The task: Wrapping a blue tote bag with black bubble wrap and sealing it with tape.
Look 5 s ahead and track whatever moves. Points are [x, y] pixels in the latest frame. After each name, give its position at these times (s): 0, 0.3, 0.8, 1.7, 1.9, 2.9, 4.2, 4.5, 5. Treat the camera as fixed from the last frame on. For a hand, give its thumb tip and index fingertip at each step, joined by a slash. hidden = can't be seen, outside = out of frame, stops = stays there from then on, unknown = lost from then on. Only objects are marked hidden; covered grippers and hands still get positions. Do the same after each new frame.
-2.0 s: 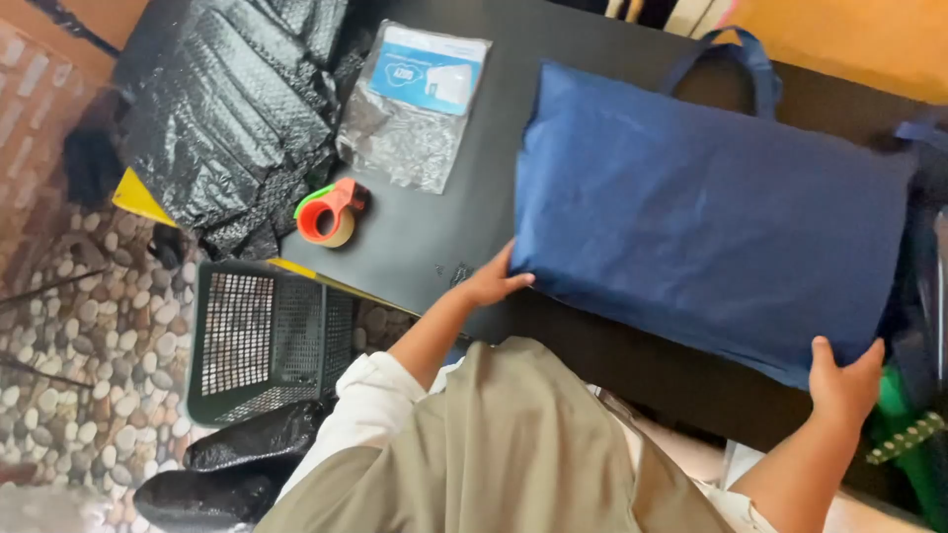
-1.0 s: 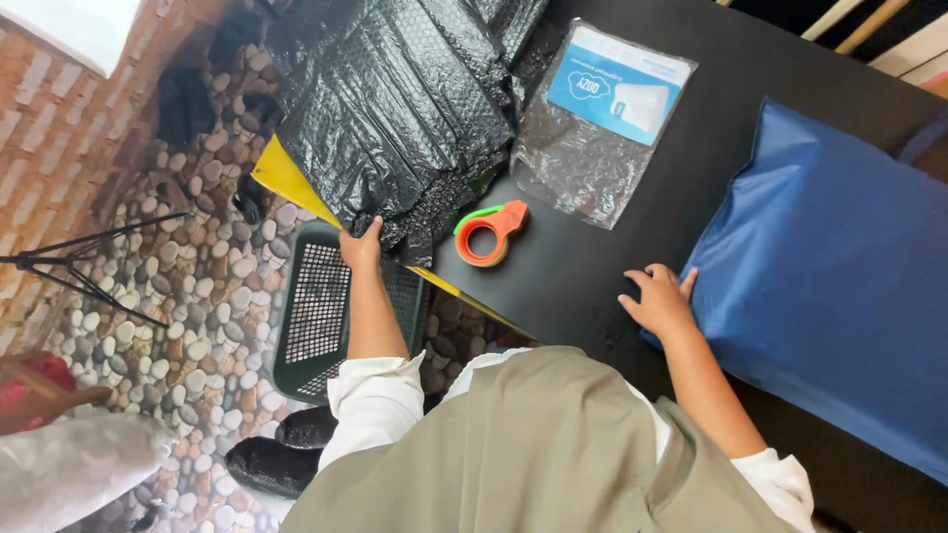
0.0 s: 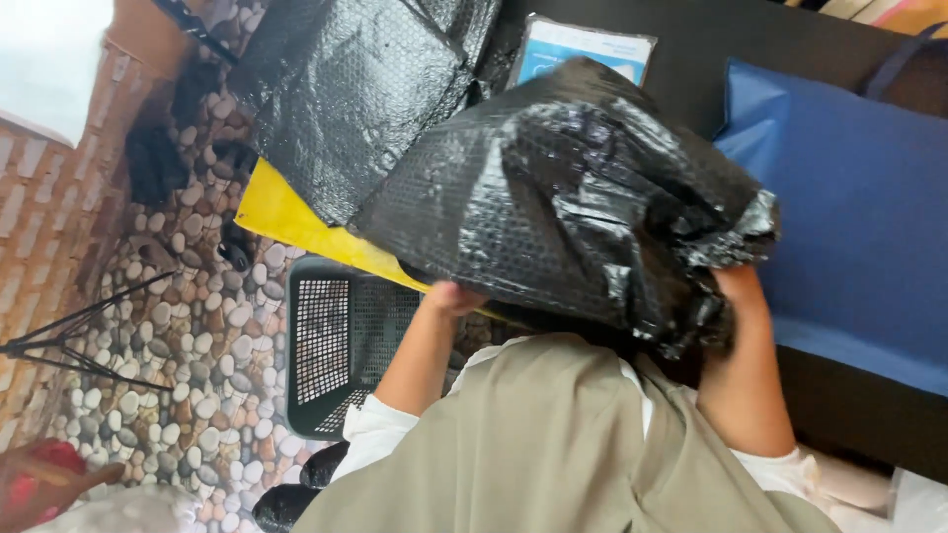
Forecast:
black bubble wrap sheet: [570, 200] [731, 227] [770, 185] [657, 186] [650, 182] [603, 190] [876, 247] [874, 257] [822, 234]
left hand: [496, 280]/[529, 253] [517, 195]/[496, 166] [571, 174]/[532, 114] [571, 252]/[561, 225] [626, 271]/[586, 248] [435, 170]/[400, 148] outside [844, 277]/[832, 254] [707, 236]/[704, 199]
right hand: [562, 273]/[561, 216] [637, 306]/[640, 246] [721, 323]/[712, 282] [617, 268]/[658, 224] [625, 258]/[619, 253] [738, 299]/[748, 285] outside outside [826, 356]/[862, 318]

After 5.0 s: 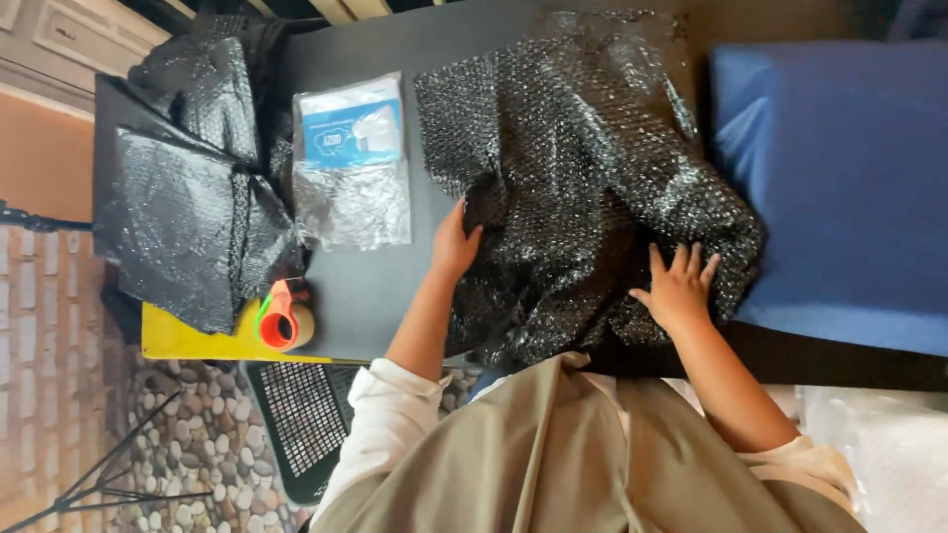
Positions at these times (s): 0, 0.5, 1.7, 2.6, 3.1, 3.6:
blue tote bag: [844, 192] [844, 192] [897, 195] outside [915, 203] [802, 141]
black bubble wrap sheet: [585, 185] [381, 173] [415, 178] [453, 182] [396, 190] [396, 190]
left hand: [483, 227]/[466, 197] [54, 193]/outside [569, 319]/[574, 263] [724, 382]/[730, 355] [732, 234]/[671, 211] [612, 208]/[591, 178]
right hand: [634, 294]/[654, 246] [594, 267]/[659, 209] [781, 208]/[797, 220] [772, 223]/[781, 225] unknown

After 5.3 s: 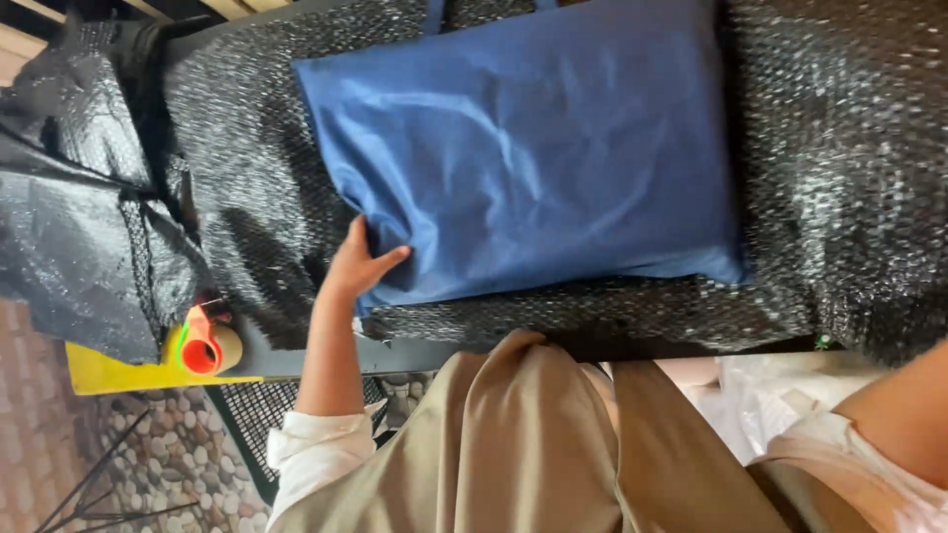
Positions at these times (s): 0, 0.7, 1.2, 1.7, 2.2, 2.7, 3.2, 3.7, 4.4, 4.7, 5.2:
blue tote bag: [533, 152] [564, 131] [567, 148] [549, 188] [528, 238] stops
black bubble wrap sheet: hidden [498, 318] [490, 325] [464, 330] [459, 331] [441, 336] [425, 338] stops
left hand: [408, 247]/[368, 215] [322, 325]/[273, 312] [338, 349]/[340, 341] [354, 354]/[348, 330] [332, 345]/[332, 334] [342, 350]/[337, 327] [355, 334]/[356, 332] [354, 324]/[357, 326] [344, 337]/[344, 339] [344, 356]/[345, 345] [356, 347]/[368, 342]

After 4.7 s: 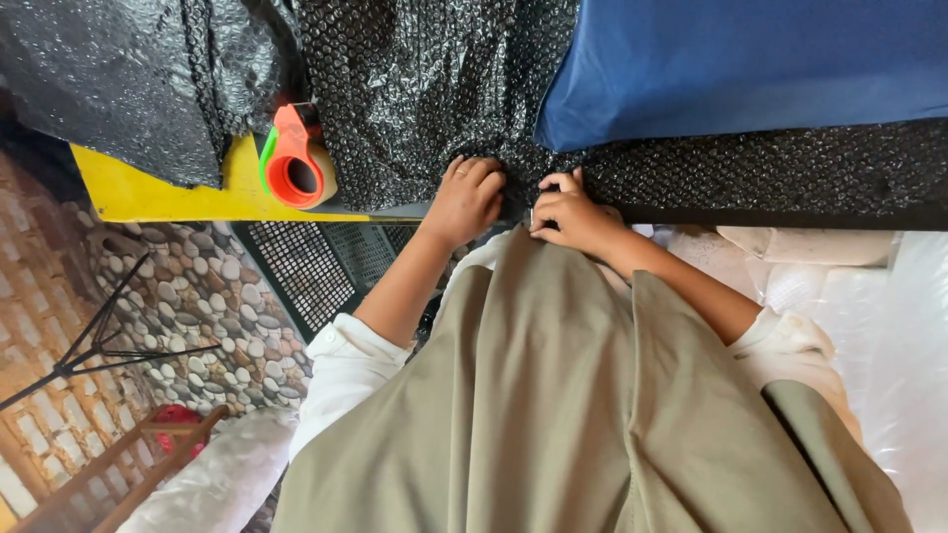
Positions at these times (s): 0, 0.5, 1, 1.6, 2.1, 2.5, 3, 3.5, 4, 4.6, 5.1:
blue tote bag: [755, 64] [755, 64] [755, 64] [755, 64] [755, 64] [755, 64] [755, 64] [755, 64] outside outside outside
black bubble wrap sheet: [637, 178] [635, 174] [642, 171] [673, 173] [685, 173] [688, 170] [691, 177] [803, 174] stops
left hand: [504, 195]/[505, 181] [516, 185]/[529, 181] [501, 175]/[524, 161] [497, 213]/[519, 191] [496, 216]/[518, 192] [502, 216]/[511, 185] [435, 171]/[367, 141] [507, 105]/[462, 84] [608, 57]/[596, 36] [471, 97]/[454, 78] [415, 99]/[413, 80]
right hand: [530, 234]/[537, 227] [539, 224]/[536, 224] [561, 250]/[559, 252] [628, 235]/[630, 226] [631, 215]/[632, 221] [645, 203]/[620, 197] [678, 287]/[668, 282] outside outside outside [905, 66]/outside

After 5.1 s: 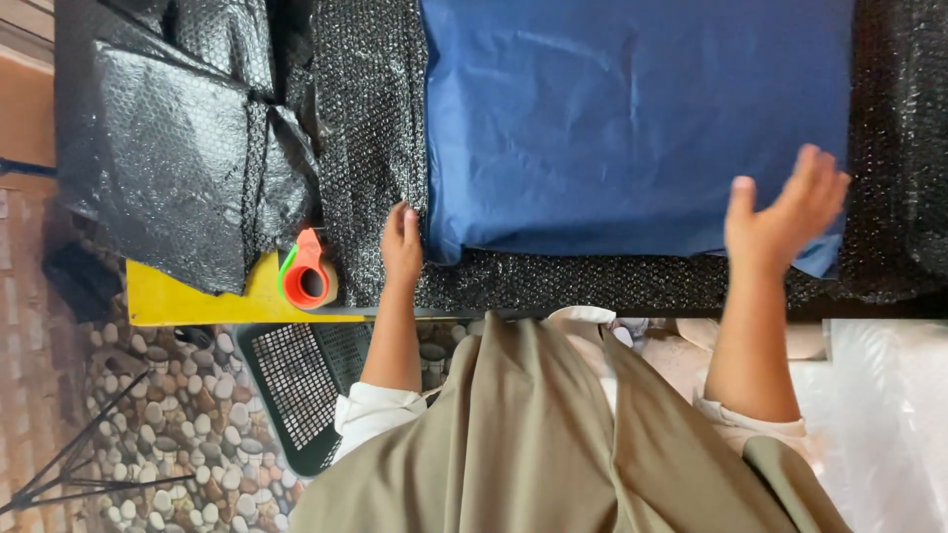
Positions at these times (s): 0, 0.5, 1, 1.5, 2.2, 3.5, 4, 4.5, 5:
blue tote bag: [637, 118] [649, 127] [654, 129] [747, 113] stops
black bubble wrap sheet: [615, 281] [618, 285] [559, 285] [563, 284] [550, 216] [535, 125] [529, 132] [524, 124] [511, 135]
left hand: [406, 217]/[406, 205] [392, 260]/[332, 233] [390, 248]/[354, 241] [417, 215]/[400, 183] [543, 178]/[544, 178] outside outside outside outside
right hand: [742, 187]/[803, 157] [495, 240]/[465, 210] [506, 246]/[481, 213] [500, 209]/[495, 176] [587, 147]/[602, 141] [600, 158]/[609, 136] stops

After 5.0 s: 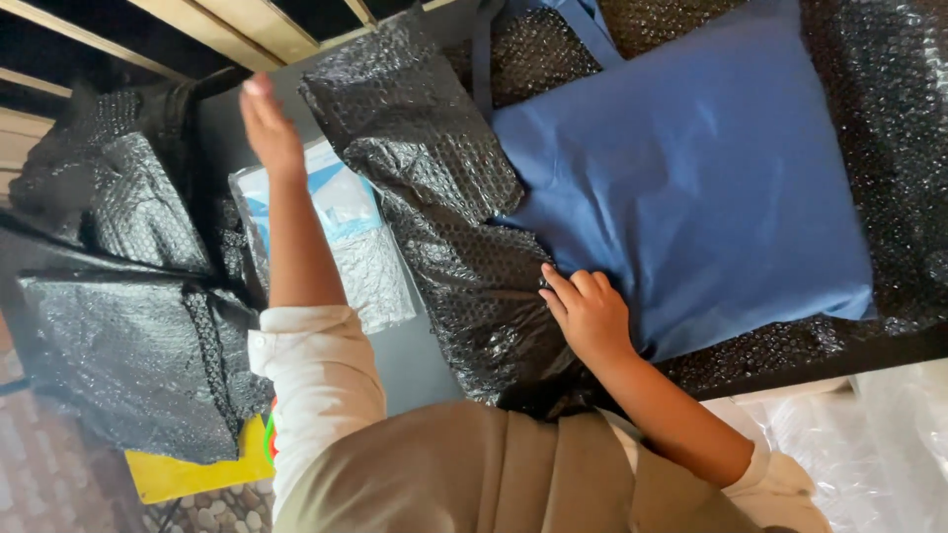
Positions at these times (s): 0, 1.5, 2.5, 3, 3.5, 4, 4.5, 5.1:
black bubble wrap sheet: [459, 237] [532, 342] [531, 304] [885, 244] [922, 283] [658, 266] [623, 277] [623, 295]
left hand: [257, 94]/[273, 77] [540, 397]/[517, 359] [593, 346]/[544, 293] [634, 357]/[550, 292] [633, 355]/[553, 291] [477, 319]/[497, 287] [498, 301]/[465, 283] [494, 324]/[489, 297]
right hand: [544, 291]/[546, 269] [604, 392]/[615, 381] [649, 393]/[643, 368] outside outside [533, 394]/[530, 318] [534, 384]/[531, 318] [527, 361]/[516, 327]

